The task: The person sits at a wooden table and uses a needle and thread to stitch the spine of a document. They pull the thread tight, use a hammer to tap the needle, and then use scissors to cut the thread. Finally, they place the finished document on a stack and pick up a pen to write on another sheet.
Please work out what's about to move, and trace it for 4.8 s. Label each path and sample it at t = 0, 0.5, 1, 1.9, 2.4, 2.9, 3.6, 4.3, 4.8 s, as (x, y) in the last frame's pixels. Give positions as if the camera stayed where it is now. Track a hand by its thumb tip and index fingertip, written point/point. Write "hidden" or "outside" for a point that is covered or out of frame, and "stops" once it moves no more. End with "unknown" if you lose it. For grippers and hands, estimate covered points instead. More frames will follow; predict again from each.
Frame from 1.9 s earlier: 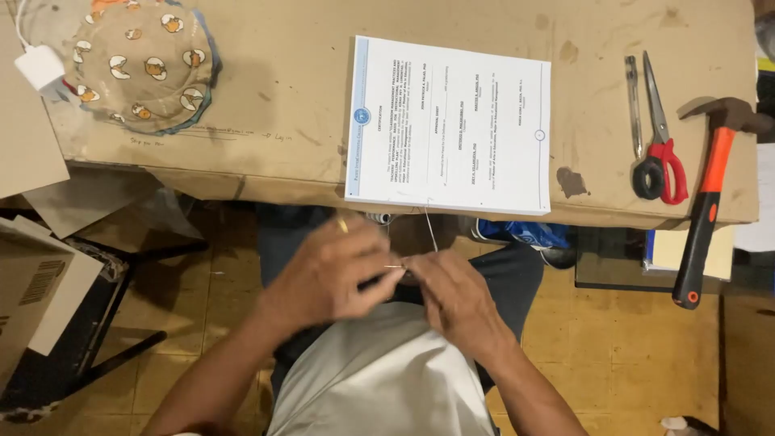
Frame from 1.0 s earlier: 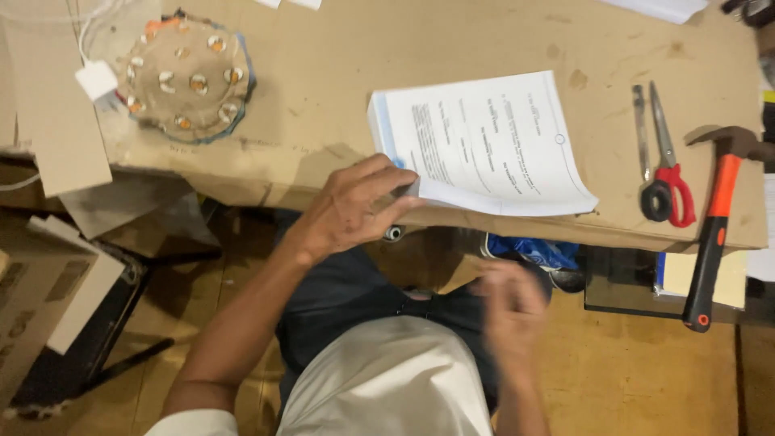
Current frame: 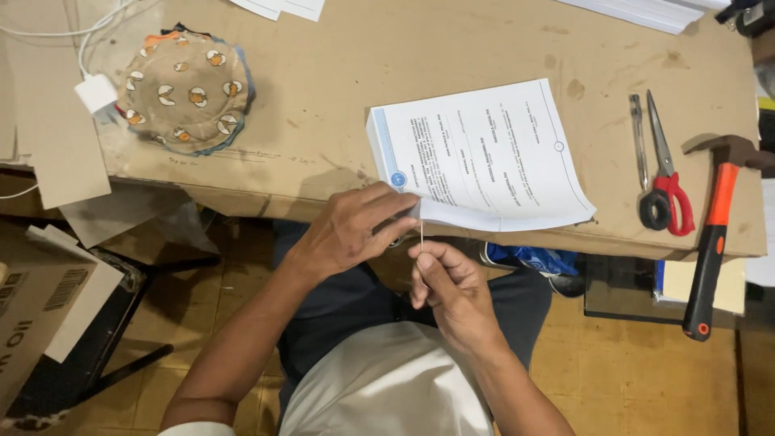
stack of printed pages: (477, 157) (474, 159) (469, 171) (477, 169) (478, 171) (449, 163) stops
long sewing needle: (421, 234) (421, 241) hidden hidden hidden hidden hidden (495, 232) (494, 234)
white thread: (421, 235) hidden hidden (585, 281) (588, 292) hidden hidden (484, 227) (487, 238)
left hand: (414, 221)/(423, 202) (415, 226)/(426, 207) (407, 254)/(409, 248) (346, 211)/(333, 225) (424, 243)/(408, 265) (362, 212)/(355, 229) (453, 261)/(455, 249) (458, 240)/(466, 229) (458, 235)/(465, 232)
right hand: (425, 256)/(413, 250) (411, 262)/(424, 234) (440, 240)/(429, 245) outside outside unknown

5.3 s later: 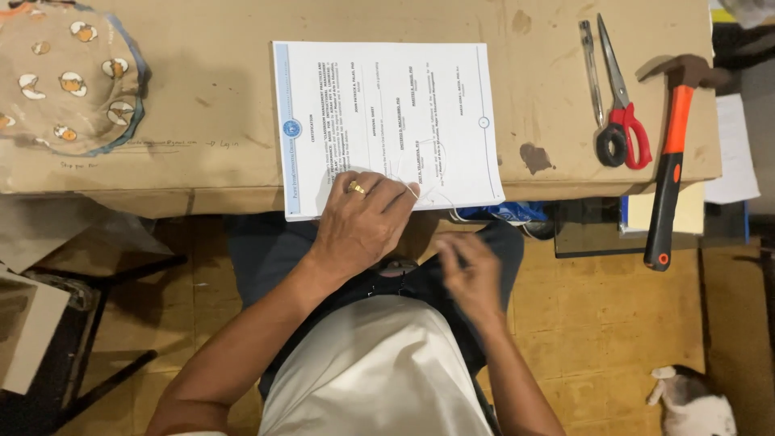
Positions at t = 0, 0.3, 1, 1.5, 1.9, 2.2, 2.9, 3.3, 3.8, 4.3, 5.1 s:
long sewing needle: (453, 221) (457, 233) (469, 267) hidden hidden hidden (504, 187) (503, 185) (501, 180) (486, 199) hidden
white thread: (430, 191) (428, 187) (448, 240) (482, 235) (494, 251) (487, 265) (474, 219) (473, 224) (475, 218) hidden hidden
left hand: (405, 202)/(409, 201) (405, 204)/(409, 202) (291, 222)/(283, 201) (241, 225)/(236, 213) (357, 213)/(355, 201) (483, 201)/(496, 188) (485, 173)/(491, 151) (487, 173)/(491, 152) (490, 173)/(491, 155) (486, 191)/(493, 188) (488, 204)/(486, 200)
right hand: (446, 241)/(445, 235) (426, 210)/(421, 193) (487, 297)/(482, 285) (614, 254)/(598, 244) (641, 288)/(639, 269) (529, 251)/(523, 241) (504, 211)/(500, 196) (504, 206)/(502, 190) (501, 200)/(499, 184) (492, 206)/(485, 197) (492, 206)/(495, 193)

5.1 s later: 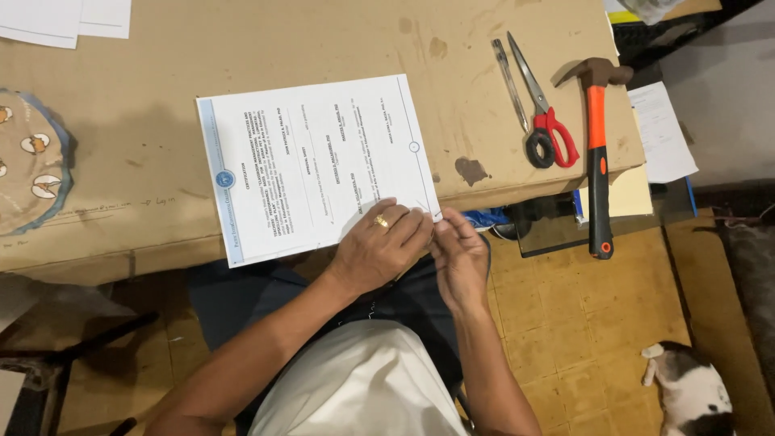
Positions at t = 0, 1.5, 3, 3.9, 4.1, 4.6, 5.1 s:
white thread: hidden (467, 255) hidden (379, 215) (388, 214) (403, 235) (393, 239)
left hand: (428, 224)/(426, 220) (406, 240)/(414, 242) (360, 234)/(353, 233) (369, 237)/(368, 227) (363, 228)/(370, 223) (367, 247)/(373, 242) (357, 252)/(361, 250)
right hand: (439, 223)/(440, 210) (491, 270)/(508, 240) (369, 233)/(367, 239) (401, 139)/(387, 128) (383, 143)/(366, 139) (390, 145)/(371, 141) (395, 147)/(376, 145)

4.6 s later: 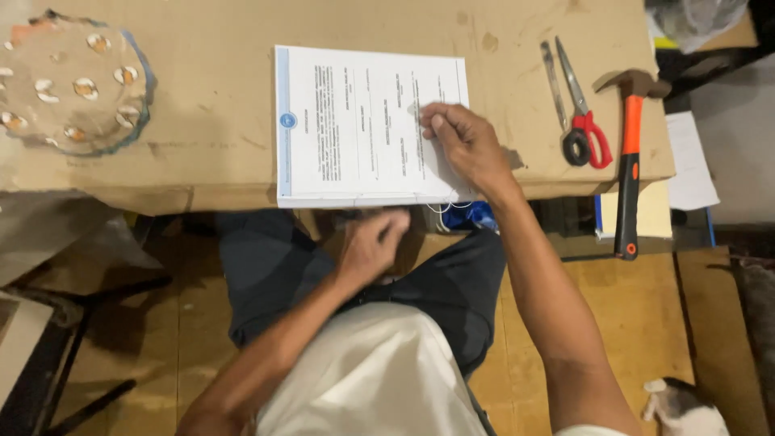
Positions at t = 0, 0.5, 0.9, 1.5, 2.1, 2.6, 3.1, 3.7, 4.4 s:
long sewing needle: hidden hidden (403, 251) (464, 245) (519, 239) (493, 211) (497, 187) (468, 193) (467, 189)
white thread: (438, 208) (423, 217) (411, 232) (453, 240) (477, 230) (444, 212) (429, 222) (414, 212) (370, 226)
left hand: (403, 215)/(409, 213) (388, 226)/(390, 226) (401, 254)/(399, 260) (389, 203)/(390, 193) (437, 204)/(425, 210) (499, 135)/(495, 131) (390, 212)/(386, 200) (275, 158)/(256, 170) (345, 283)/(336, 244)
right hand: (439, 117)/(422, 112) (443, 120)/(425, 117) (422, 219)/(419, 214) (529, 251)/(518, 244) (528, 246)/(523, 232) (503, 217)/(492, 203) (486, 211)/(474, 200) (457, 216)/(447, 204) (459, 208)/(448, 194)

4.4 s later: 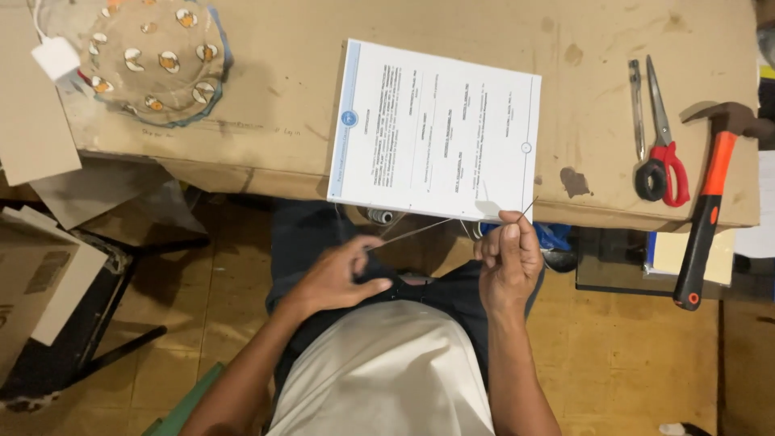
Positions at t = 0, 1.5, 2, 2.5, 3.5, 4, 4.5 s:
stack of printed pages: (435, 131) (435, 131) (435, 131) (435, 131) (450, 125) (449, 110) (447, 111)
long sewing needle: (527, 210) (503, 193) (544, 213) (550, 219) (481, 197) (447, 186) (445, 185)
white thread: (418, 230) (467, 231) (379, 212) (475, 230) (498, 215) (490, 200) (489, 199)
left hand: (383, 283)/(379, 242) (417, 224)/(432, 184) (384, 235)/(364, 195) (373, 180)/(385, 200) (422, 202)/(409, 191) (425, 175)/(404, 193) (427, 177)/(408, 189)
right hand: (515, 228)/(505, 211) (503, 220)/(491, 205) (535, 233)/(527, 218) (541, 236)/(535, 216) (496, 254)/(486, 242) (458, 220)/(453, 199) (457, 220)/(451, 197)

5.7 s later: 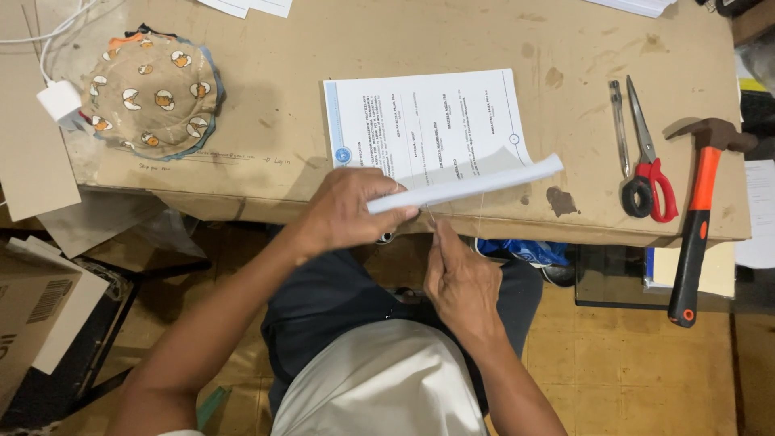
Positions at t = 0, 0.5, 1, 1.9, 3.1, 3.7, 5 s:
stack of printed pages: (430, 142) (431, 157) (431, 155) (437, 142) (425, 102) (415, 110) (417, 147)
long sewing needle: (431, 219) hidden hidden (436, 182) hidden (581, 139) (581, 139)
white thread: (480, 218) (411, 218) (412, 215) hidden (427, 156) (372, 191) (427, 208)
left hand: (410, 209)/(408, 204) (413, 232)/(406, 228) (414, 232)/(411, 222) (421, 210)/(415, 212) (383, 176)/(393, 171) (359, 222)/(376, 195) (423, 236)/(425, 242)
right hand: (441, 248)/(435, 225) (432, 246)/(417, 240) (434, 246)/(418, 243) (439, 224)/(428, 219) (654, 104)/(637, 102) (450, 181)/(444, 178) (469, 192)/(461, 187)

